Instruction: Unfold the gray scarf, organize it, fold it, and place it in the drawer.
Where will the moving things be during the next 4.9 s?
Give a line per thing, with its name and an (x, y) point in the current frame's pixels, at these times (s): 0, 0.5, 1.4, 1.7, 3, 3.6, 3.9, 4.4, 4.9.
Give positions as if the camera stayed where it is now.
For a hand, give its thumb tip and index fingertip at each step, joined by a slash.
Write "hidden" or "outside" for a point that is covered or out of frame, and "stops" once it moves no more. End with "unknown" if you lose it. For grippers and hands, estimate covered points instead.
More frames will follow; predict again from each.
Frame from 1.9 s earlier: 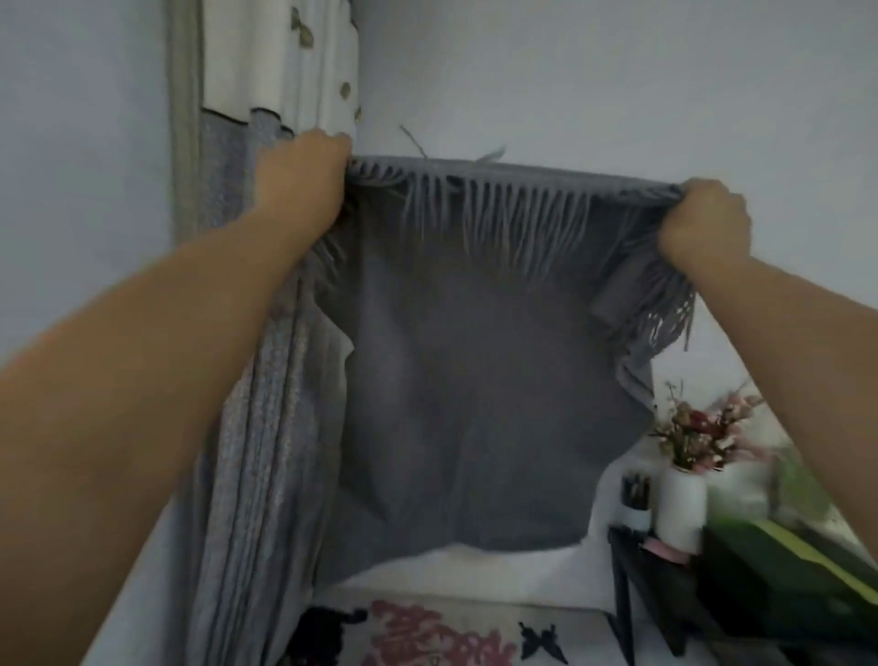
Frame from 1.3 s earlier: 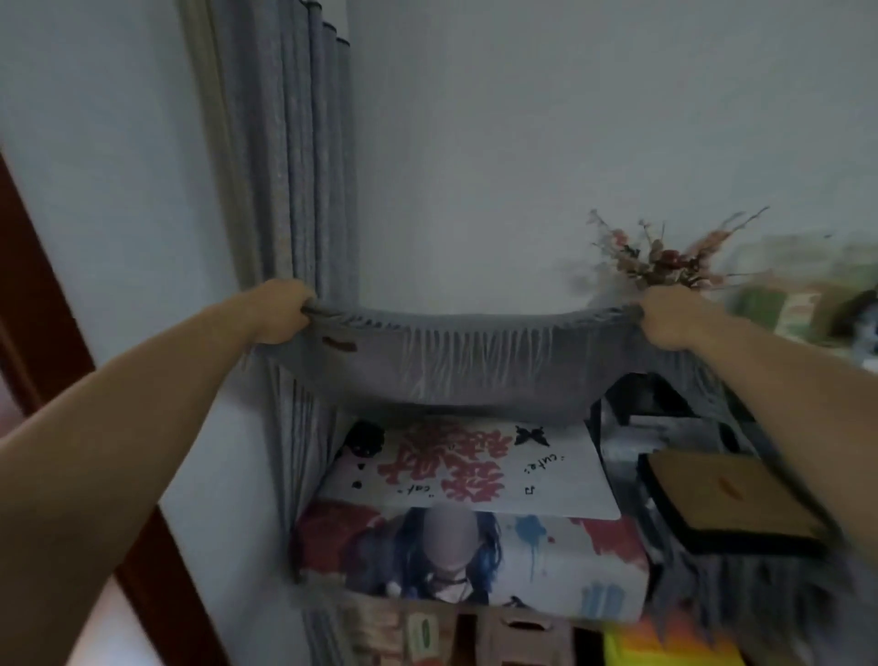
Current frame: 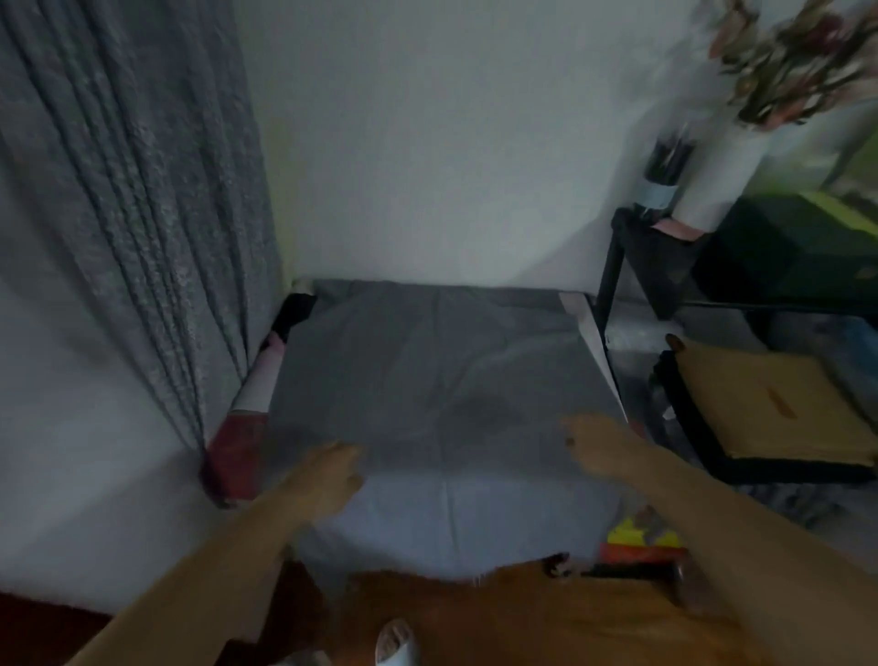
gray fringed scarf: (442, 419) (439, 375) (429, 369) (432, 373) (433, 367) (435, 372) (443, 381) (460, 374) (439, 368)
left hand: (365, 474)/(363, 444) (408, 375)/(399, 359) (411, 376)/(399, 357) (440, 401)/(434, 375) (472, 431)/(466, 413) (486, 432)/(492, 414) (356, 359)/(331, 352) (310, 364)/(303, 378) (308, 370)/(306, 367)
right hand: (567, 442)/(560, 436) (541, 318)/(537, 311) (595, 388)/(608, 378) (600, 421)/(620, 419) (538, 383)/(543, 372) (520, 343)/(530, 333) (533, 331)/(541, 321) (465, 361)/(469, 345) (368, 372)/(375, 353)

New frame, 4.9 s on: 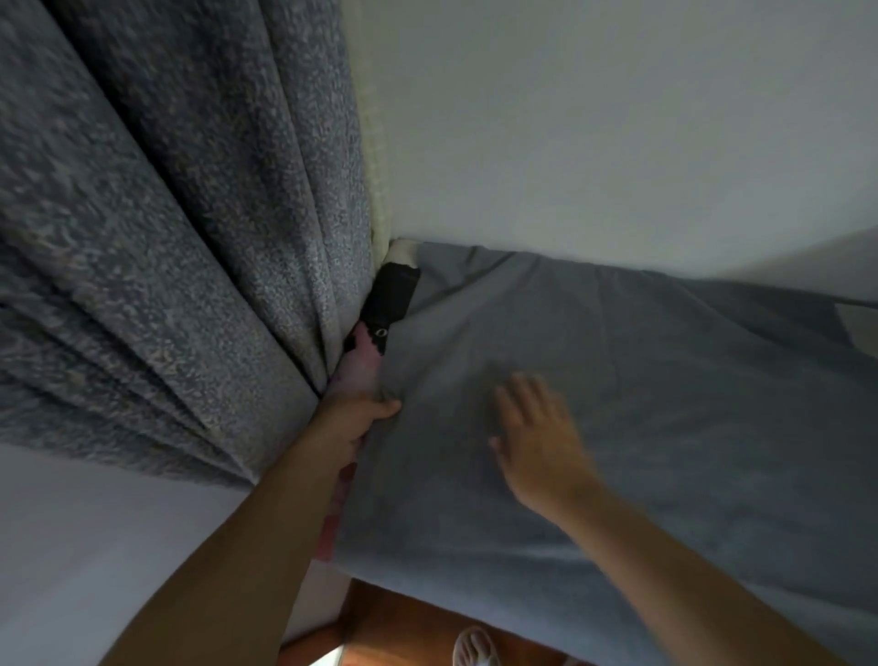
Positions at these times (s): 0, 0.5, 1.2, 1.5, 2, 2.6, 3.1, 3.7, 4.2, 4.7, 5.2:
gray fringed scarf: (610, 446) (604, 451) (593, 434) (595, 438) (600, 448) (578, 441) (594, 429) (623, 455) (623, 444) (629, 456) (626, 453)
left hand: (402, 408)/(400, 402) (386, 398)/(392, 401) (425, 367)/(419, 359) (407, 357)/(391, 350) (394, 343)/(384, 332) (544, 390)/(532, 359) (548, 385)/(536, 353) (638, 517)/(623, 460) (645, 517)/(630, 457) stops
right hand: (492, 436)/(503, 394) (631, 404)/(665, 389) (479, 389)/(482, 381) (469, 417)/(488, 369) (518, 386)/(536, 355) (773, 437)/(795, 413) outside outside outside outside outside/(853, 636)

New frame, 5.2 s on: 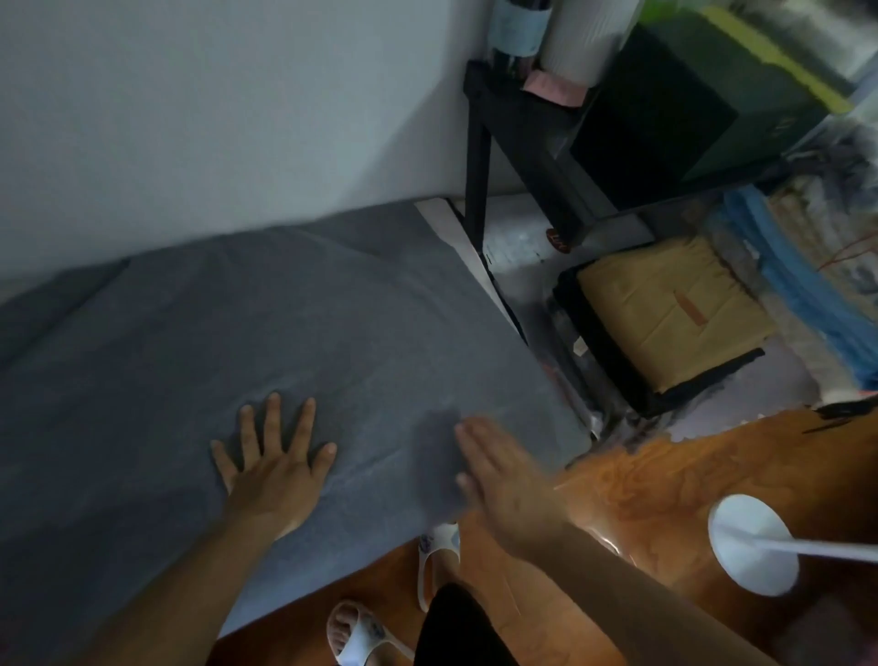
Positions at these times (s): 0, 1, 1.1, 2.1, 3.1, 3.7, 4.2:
left hand: (329, 440)/(303, 397) (328, 436)/(300, 394) (329, 436)/(303, 395) (329, 439)/(305, 396) (330, 451)/(312, 422) (33, 512)/(14, 530) (222, 424)/(200, 403)
right hand: (466, 469)/(464, 425) (549, 414)/(560, 416) (561, 410)/(569, 415) (577, 445)/(584, 443) (352, 342)/(344, 307) (457, 302)/(476, 300) (309, 407)/(305, 369)

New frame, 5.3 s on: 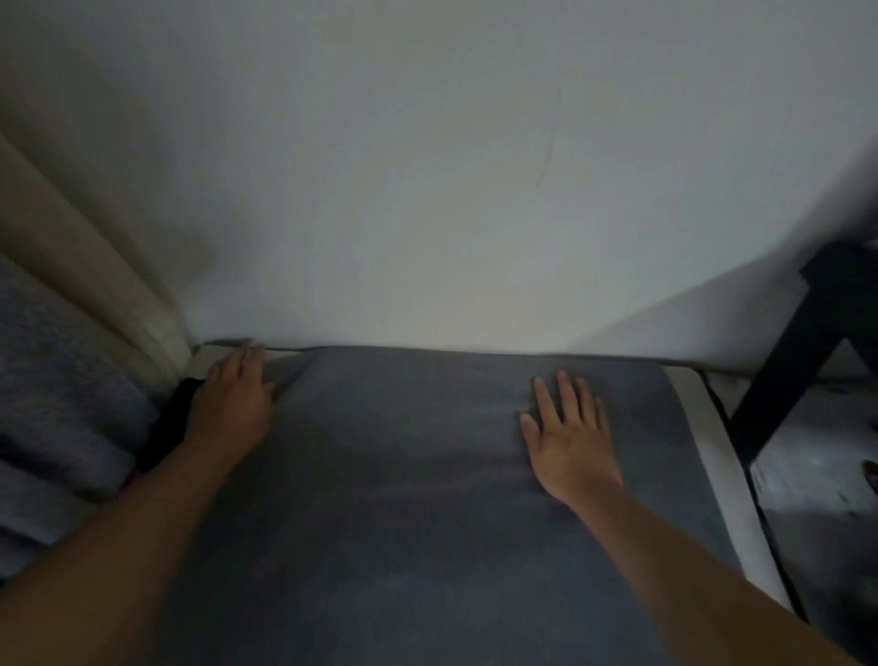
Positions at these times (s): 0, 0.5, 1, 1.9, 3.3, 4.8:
gray fringed scarf: (439, 515) (423, 536) outside outside (412, 523) outside
left hand: (267, 388)/(251, 353) (228, 391)/(240, 369) outside outside outside (3, 563)/(62, 530)
right hand: (530, 415)/(544, 382) (530, 420)/(562, 381) outside/(625, 600) outside outside (732, 654)/outside

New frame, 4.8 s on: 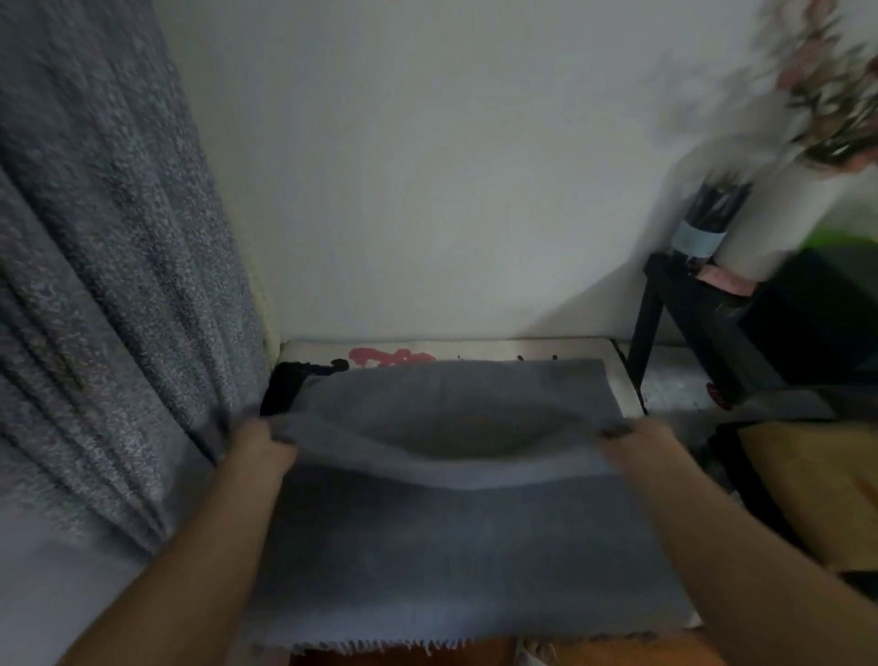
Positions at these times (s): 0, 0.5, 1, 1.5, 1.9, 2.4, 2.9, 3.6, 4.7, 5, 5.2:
gray fringed scarf: (460, 494) (455, 475) (452, 489) (450, 496) (454, 486) (457, 472) (466, 427) (461, 452) (456, 457) stops
left hand: (258, 414)/(267, 413) (252, 436)/(263, 416) (255, 515)/(257, 507) (234, 602)/(218, 602) (377, 392)/(375, 377) (359, 383)/(354, 386) (370, 342)/(365, 317) (291, 524)/(241, 544) (361, 585)/(355, 561) (445, 574)/(434, 550) (474, 577)/(471, 571)
right hand: (587, 401)/(601, 429) (660, 451)/(650, 431) (638, 524)/(636, 519) (664, 618)/(679, 621) (558, 400)/(552, 382) (559, 379)/(563, 375) (567, 324)/(569, 302) (557, 533)/(558, 515) (662, 543)/(683, 561) (674, 544)/(685, 538) (679, 539)/(691, 541)

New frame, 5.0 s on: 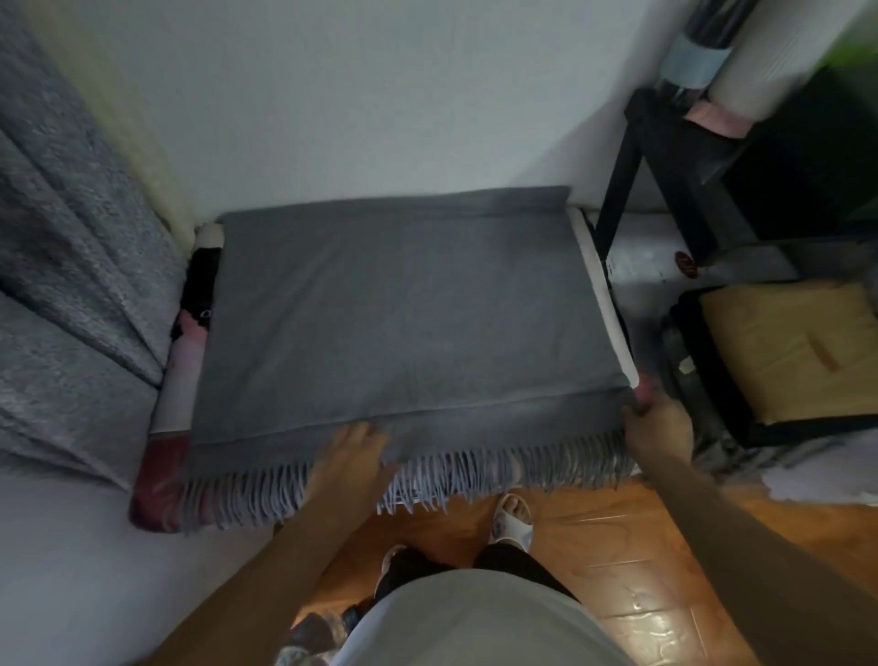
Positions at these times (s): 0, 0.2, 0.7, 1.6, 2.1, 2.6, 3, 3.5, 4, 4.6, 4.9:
gray fringed scarf: (405, 346) (405, 344) (407, 342) (399, 345) (405, 337) (409, 337) (404, 345) (403, 353) (410, 353) (415, 318) (418, 315)
left hand: (397, 457)/(385, 436) (428, 457)/(425, 453) (419, 408)/(423, 419) (408, 425)/(412, 426) (361, 411)/(366, 389) (281, 422)/(290, 402) (217, 449)/(231, 427) (205, 494)/(223, 470) (305, 383)/(305, 358) (341, 228)/(331, 206) (392, 229)/(384, 214)
right hand: (625, 413)/(636, 407) (629, 408)/(641, 410) (638, 412)/(640, 411) (626, 413)/(640, 422) (552, 406)/(537, 369) (583, 378)/(583, 361) (617, 402)/(609, 398) (625, 442)/(613, 433) (559, 351)/(546, 343) (484, 244)/(482, 222) (481, 242)/(481, 213)

